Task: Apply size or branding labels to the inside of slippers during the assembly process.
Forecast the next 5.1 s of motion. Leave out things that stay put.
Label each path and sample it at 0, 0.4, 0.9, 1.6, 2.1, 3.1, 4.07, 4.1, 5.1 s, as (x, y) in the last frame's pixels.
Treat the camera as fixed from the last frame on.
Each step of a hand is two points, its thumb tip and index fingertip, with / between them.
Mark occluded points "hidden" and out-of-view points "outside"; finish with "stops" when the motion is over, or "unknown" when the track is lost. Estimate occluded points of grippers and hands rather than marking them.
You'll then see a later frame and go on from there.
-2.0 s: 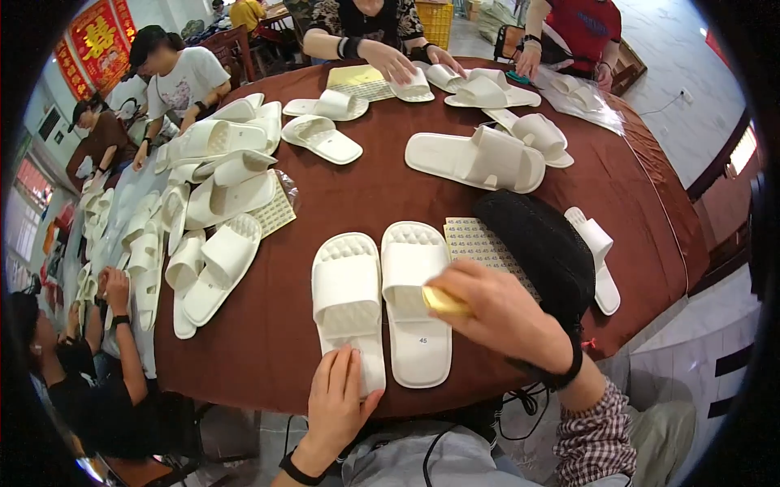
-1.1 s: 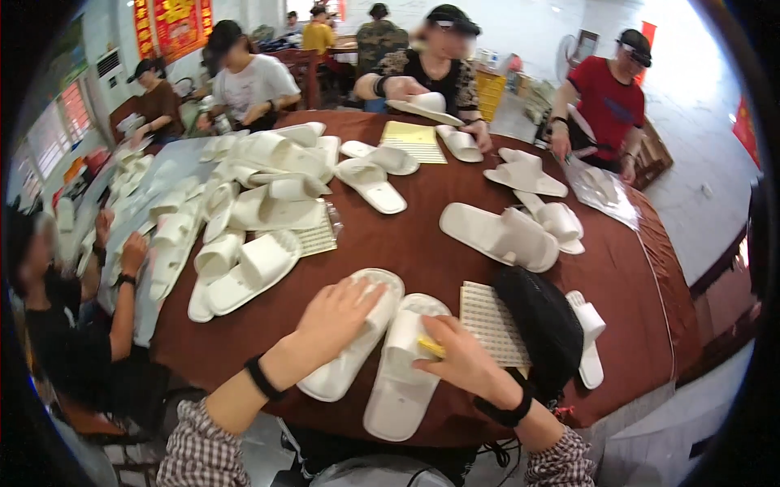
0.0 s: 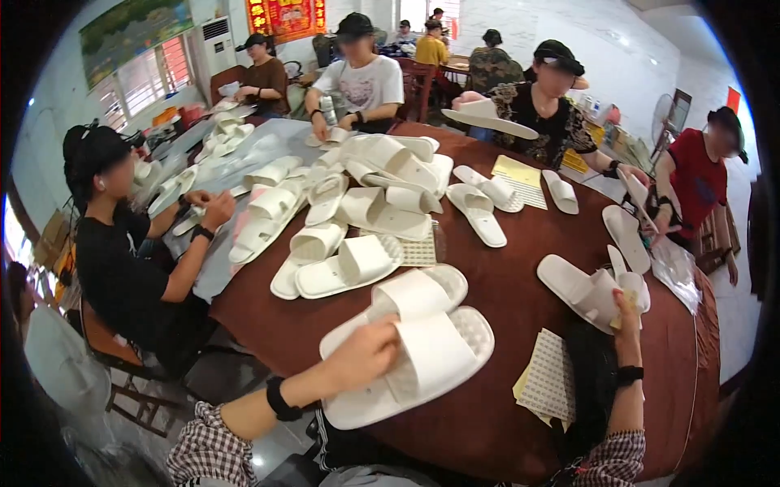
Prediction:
small folded yellow sticker sheet: (625, 304) (653, 298) (677, 295) (610, 315) (522, 366) (519, 339) (575, 282) (575, 287) (528, 383)
white left slipper, size 45: (396, 304) (285, 219) (283, 223) (268, 211) stops
white right slipper, size 45: (412, 365) (316, 247) (299, 223) (285, 224) (291, 233) stops
white left slipper, size 40: hidden hidden (605, 282) (519, 308) (447, 322) (428, 348) stops
white right slipper with thread: (585, 293) (609, 270) (619, 250) (491, 319) (473, 387) (483, 376) stops
white slide slipper, right foot: (631, 280) (631, 280) (631, 280) (631, 280) (631, 280) (631, 280) (555, 306) (557, 307) (583, 288)
left hand: (392, 349)/(402, 344) (289, 241)/(299, 231) (282, 221)/(289, 216) (265, 237)/(265, 219) (380, 345)/(398, 312) (410, 413)/(412, 372) (424, 421)/(428, 392) stops
right hand: (619, 294)/(615, 290) (648, 284)/(643, 276) (675, 276)/(667, 266) (603, 300)/(581, 287) (507, 370)/(499, 365) (507, 345)/(501, 331) (562, 292)/(580, 275) (558, 295)/(578, 278) (518, 402)/(532, 351)

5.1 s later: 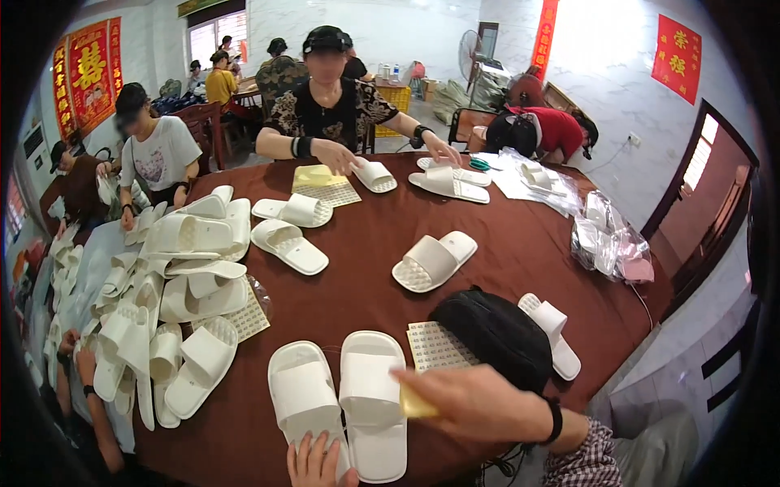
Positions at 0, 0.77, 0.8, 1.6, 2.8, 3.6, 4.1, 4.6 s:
small folded yellow sticker sheet: (417, 401) (672, 378) (670, 374) (552, 328) (397, 463) (440, 445) hidden hidden
white slide slipper, left foot: (373, 174) (373, 174) (373, 174) (373, 174) (373, 174) (373, 174) (394, 212) (390, 220)
left hand: (358, 470)/(337, 443) (360, 473)/(334, 442) (358, 475)/(332, 444) (354, 473)/(330, 443) (354, 477)/(337, 443) (367, 224)/(364, 222) (380, 204)/(386, 210) (386, 224)/(386, 222)
right hand: (421, 420)/(400, 371) (675, 383)/(674, 334) (675, 370)/(672, 327) (552, 335)/(555, 324) (399, 475)/(386, 442) (445, 455)/(439, 425) (448, 454)/(447, 430) (442, 455)/(440, 430)

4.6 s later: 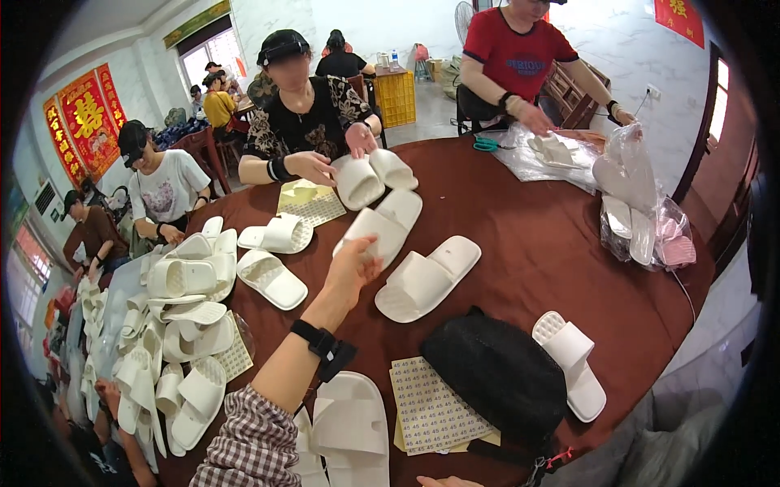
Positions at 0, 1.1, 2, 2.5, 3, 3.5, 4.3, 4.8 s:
small folded yellow sticker sheet: hidden hidden outside outside outside outside (485, 486) (505, 475)
white slide slipper, right foot: (427, 279) (341, 251) (406, 309) stops
white slide slipper, left foot: (380, 230) (274, 283) (347, 305) (352, 303) (353, 303) (347, 300) stops
left hand: (367, 241)/(373, 236) (317, 194)/(313, 195) (389, 341)/(393, 306) (389, 327)/(383, 294) (388, 323)/(385, 298) (395, 289)/(400, 261) (371, 346)/(370, 303) (390, 342)/(393, 311)
right hand: outside/(423, 477) outside/(425, 474) outside/(422, 475) outside/(417, 474) outside/(423, 475) (466, 485)/(469, 472) (467, 485)/(470, 471) (485, 476)/(489, 461)

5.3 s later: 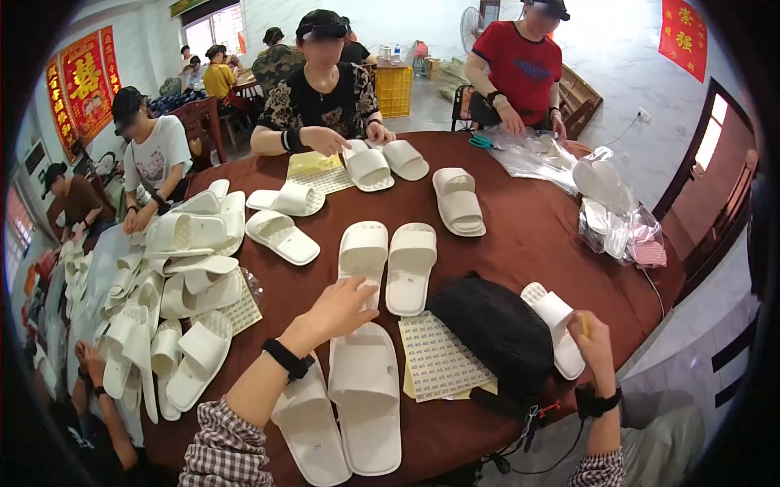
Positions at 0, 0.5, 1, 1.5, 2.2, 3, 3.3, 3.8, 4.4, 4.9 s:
small folded yellow sticker sheet: (585, 326) (549, 385) (371, 446) (524, 355) (408, 435) (365, 463) (372, 452) (328, 464) (358, 454) (365, 451)
left hand: (373, 315)/(374, 289) (343, 343)/(347, 303) (367, 483)/(352, 445) (374, 475)/(365, 442) (371, 486)/(362, 465) (350, 467)/(335, 446) (352, 469)/(338, 446) (323, 472)/(324, 418) (340, 456)/(320, 422) (355, 464)/(333, 429)
right hand: (571, 327)/(572, 319) (534, 388)/(527, 363) (379, 456)/(359, 427) (523, 361)/(523, 339) (394, 445)/(385, 411) (385, 474)/(376, 431) (396, 443)/(389, 439) (369, 484)/(343, 476) (392, 453)/(379, 447) (387, 456)/(378, 438)

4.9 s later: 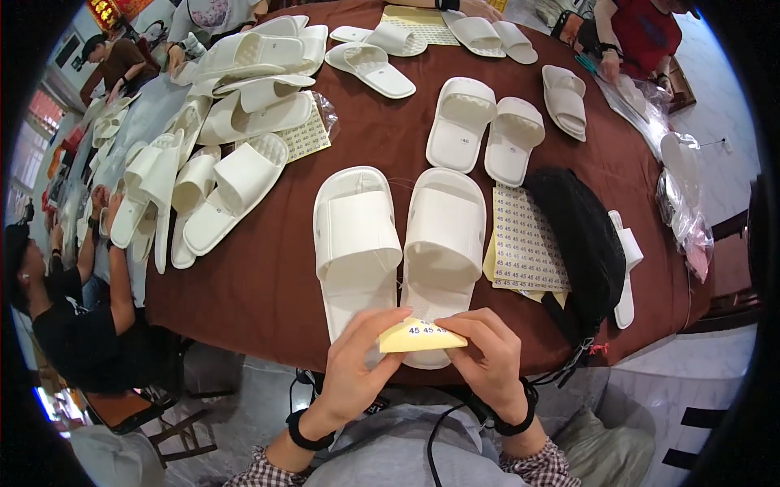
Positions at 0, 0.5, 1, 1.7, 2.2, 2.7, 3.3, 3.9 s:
small folded yellow sticker sheet: (420, 336) (409, 330) (405, 333) (400, 347) (427, 359) (425, 366) (422, 362) (402, 358)
left hand: (401, 351)/(393, 298) (399, 338)/(396, 300) (411, 349)/(406, 316) (407, 356)/(405, 330) (412, 376)/(420, 351) (411, 381)/(419, 361) (407, 374)/(416, 356) (389, 369)/(397, 351)
right hand: (441, 348)/(442, 322) (452, 341)/(437, 319) (431, 346)/(427, 327) (418, 352)/(419, 341) (468, 297)/(470, 290) (453, 316)/(450, 309) (445, 329)/(443, 301) (542, 314)/(558, 286)

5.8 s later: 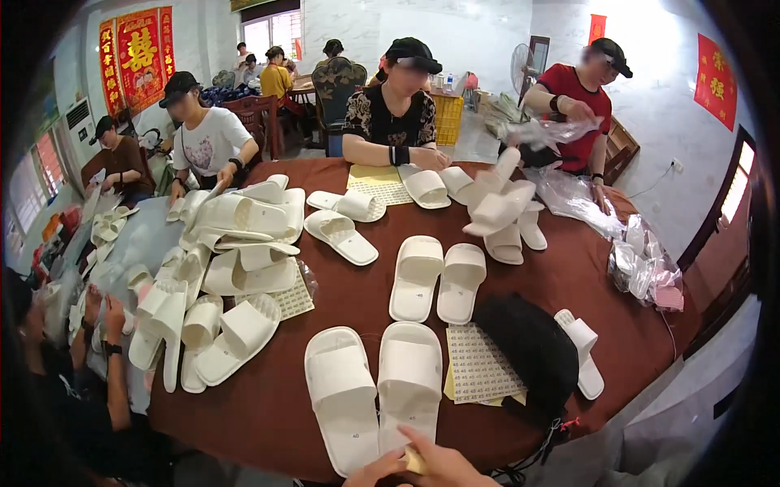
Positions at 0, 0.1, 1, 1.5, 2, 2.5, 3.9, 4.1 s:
small folded yellow sticker sheet: (414, 459) (430, 452) (422, 439) (421, 444) (438, 439) (441, 440) (396, 458) (397, 456)
left hand: (406, 481)/(403, 458) (401, 479)/(396, 455) (408, 448)/(410, 424) (408, 446)/(409, 419) (406, 452)/(412, 428) (415, 464)/(414, 437) (388, 477)/(384, 446) (394, 473)/(384, 445)
right hand: (408, 465)/(405, 428) (420, 456)/(416, 424) (425, 444)/(413, 420) (429, 448)/(415, 419) (446, 440)/(432, 414) (449, 440)/(430, 414) (400, 468)/(388, 419) (396, 470)/(387, 421)

